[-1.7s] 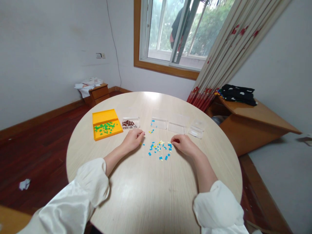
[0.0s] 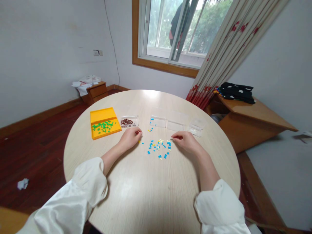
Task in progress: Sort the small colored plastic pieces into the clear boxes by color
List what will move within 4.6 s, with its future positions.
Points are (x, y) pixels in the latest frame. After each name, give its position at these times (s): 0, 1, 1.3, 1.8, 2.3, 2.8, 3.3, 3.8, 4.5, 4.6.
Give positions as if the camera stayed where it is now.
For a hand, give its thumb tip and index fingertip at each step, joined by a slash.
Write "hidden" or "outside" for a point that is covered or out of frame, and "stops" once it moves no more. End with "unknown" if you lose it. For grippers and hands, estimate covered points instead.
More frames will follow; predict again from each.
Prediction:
small white plastic pieces: (162, 140) (161, 140) (161, 140) (167, 138) (168, 137) (171, 137) (199, 129) hidden hidden hidden
right hand: (174, 139)/(171, 138) (163, 142)/(158, 141) (161, 141)/(159, 142) (169, 139)/(166, 140) (170, 142)/(166, 139) (173, 138)/(170, 139) (199, 128)/(198, 126) (187, 130)/(184, 129) (168, 143)/(164, 144) (167, 144)/(164, 145)

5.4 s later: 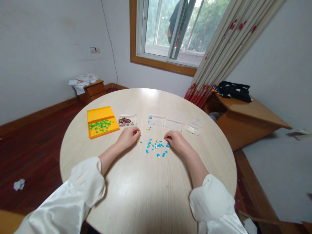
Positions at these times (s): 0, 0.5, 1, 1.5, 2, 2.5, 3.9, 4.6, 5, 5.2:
small white plastic pieces: (165, 139) (163, 140) (162, 141) (166, 136) (197, 127) hidden hidden hidden hidden hidden
small white plastic pieces: hidden hidden hidden hidden hidden hidden hidden (167, 151) (167, 147) (169, 145)
left hand: (139, 132)/(141, 135) (139, 132)/(141, 134) (139, 133)/(140, 134) (139, 132)/(141, 134) (138, 132)/(140, 134) (139, 132)/(138, 136) (142, 138)/(143, 139) (157, 151)/(158, 152) (159, 152)/(161, 154) (158, 153)/(161, 156)
right hand: (167, 139)/(163, 140) (165, 139)/(162, 140) (164, 141)/(160, 143) (168, 136)/(165, 138) (198, 127)/(194, 125) (164, 143)/(162, 143) (183, 132)/(182, 132) (169, 151)/(166, 150) (168, 148)/(169, 149) (169, 145)/(170, 146)

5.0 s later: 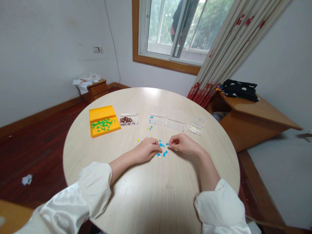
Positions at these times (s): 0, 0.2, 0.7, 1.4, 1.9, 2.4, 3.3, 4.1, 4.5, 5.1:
small white plastic pieces: (168, 146) (170, 144) (163, 153) (159, 156) (159, 155) (159, 153) (157, 139) (153, 137) (153, 137) (155, 145)
left hand: (159, 151)/(162, 154) (159, 152)/(161, 156) (152, 143)/(154, 144) (155, 143)/(151, 145) (153, 143)/(152, 145) (153, 143)/(153, 144) (153, 140)/(154, 141) (154, 137)/(154, 138) (154, 138)/(152, 139) (157, 145)/(154, 145)
right hand: (169, 148)/(170, 149) (170, 145)/(171, 146) (168, 153)/(163, 157) (164, 157)/(160, 160) (163, 155)/(160, 160) (163, 155)/(159, 158) (156, 139)/(158, 140) (153, 138)/(152, 135) (153, 138)/(151, 136) (153, 147)/(153, 148)

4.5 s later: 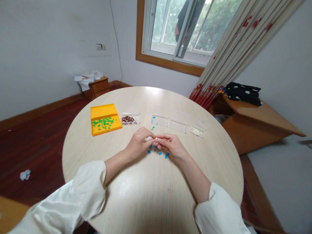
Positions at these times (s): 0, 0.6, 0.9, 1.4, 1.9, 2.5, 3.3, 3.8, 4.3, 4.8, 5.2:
small white plastic pieces: (156, 138) (158, 147) (188, 127) (200, 129) hidden hidden hidden hidden hidden hidden hidden
small white plastic pieces: hidden hidden hidden hidden hidden (158, 150) (158, 150) (159, 148) (158, 141) (156, 139) (159, 138)
left hand: (157, 139)/(155, 140) (161, 147)/(157, 147) (158, 143)/(154, 143) (152, 141)/(152, 143) (156, 149)/(160, 148) (156, 151)/(158, 151) (157, 152)/(157, 152) (155, 149)/(156, 151) (154, 143)/(155, 145) (154, 140)/(155, 142) (154, 141)/(156, 142)
right hand: (156, 140)/(155, 137) (156, 149)/(156, 150) (187, 127)/(185, 127) (201, 130)/(198, 125) (173, 139)/(170, 140) (167, 148)/(164, 152) (166, 150)/(158, 151) (165, 151)/(159, 152) (158, 141)/(157, 142) (155, 140)/(155, 140) (159, 138)/(159, 138)

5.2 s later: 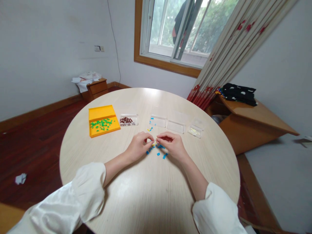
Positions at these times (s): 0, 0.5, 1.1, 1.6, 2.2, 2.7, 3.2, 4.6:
small white plastic pieces: (156, 138) (200, 129) hidden hidden hidden hidden hidden hidden
left hand: (152, 141)/(154, 142) (150, 141)/(152, 142) (146, 139)/(148, 140) (147, 138)/(148, 140) (146, 139)/(148, 140) (146, 138)/(148, 140) (146, 138)/(147, 140) (147, 132)/(151, 130)
right hand: (157, 139)/(157, 138) (201, 130)/(199, 127) (160, 142)/(158, 144) (160, 143)/(157, 145) (159, 141)/(158, 143) (194, 127)/(194, 130) (201, 128)/(199, 128) (156, 142)/(151, 143)

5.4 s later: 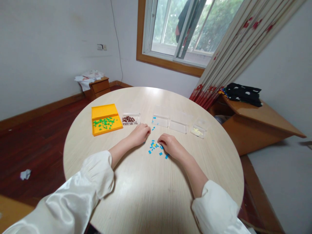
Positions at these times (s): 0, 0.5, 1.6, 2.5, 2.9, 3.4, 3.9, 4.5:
small yellow plastic piece: (158, 142) (165, 134) (159, 142) (182, 126) hidden hidden hidden hidden
right hand: (160, 141)/(157, 145) (166, 134)/(164, 135) (161, 142)/(158, 145) (183, 127)/(181, 125) (164, 135)/(161, 135) (155, 146)/(152, 148) stops

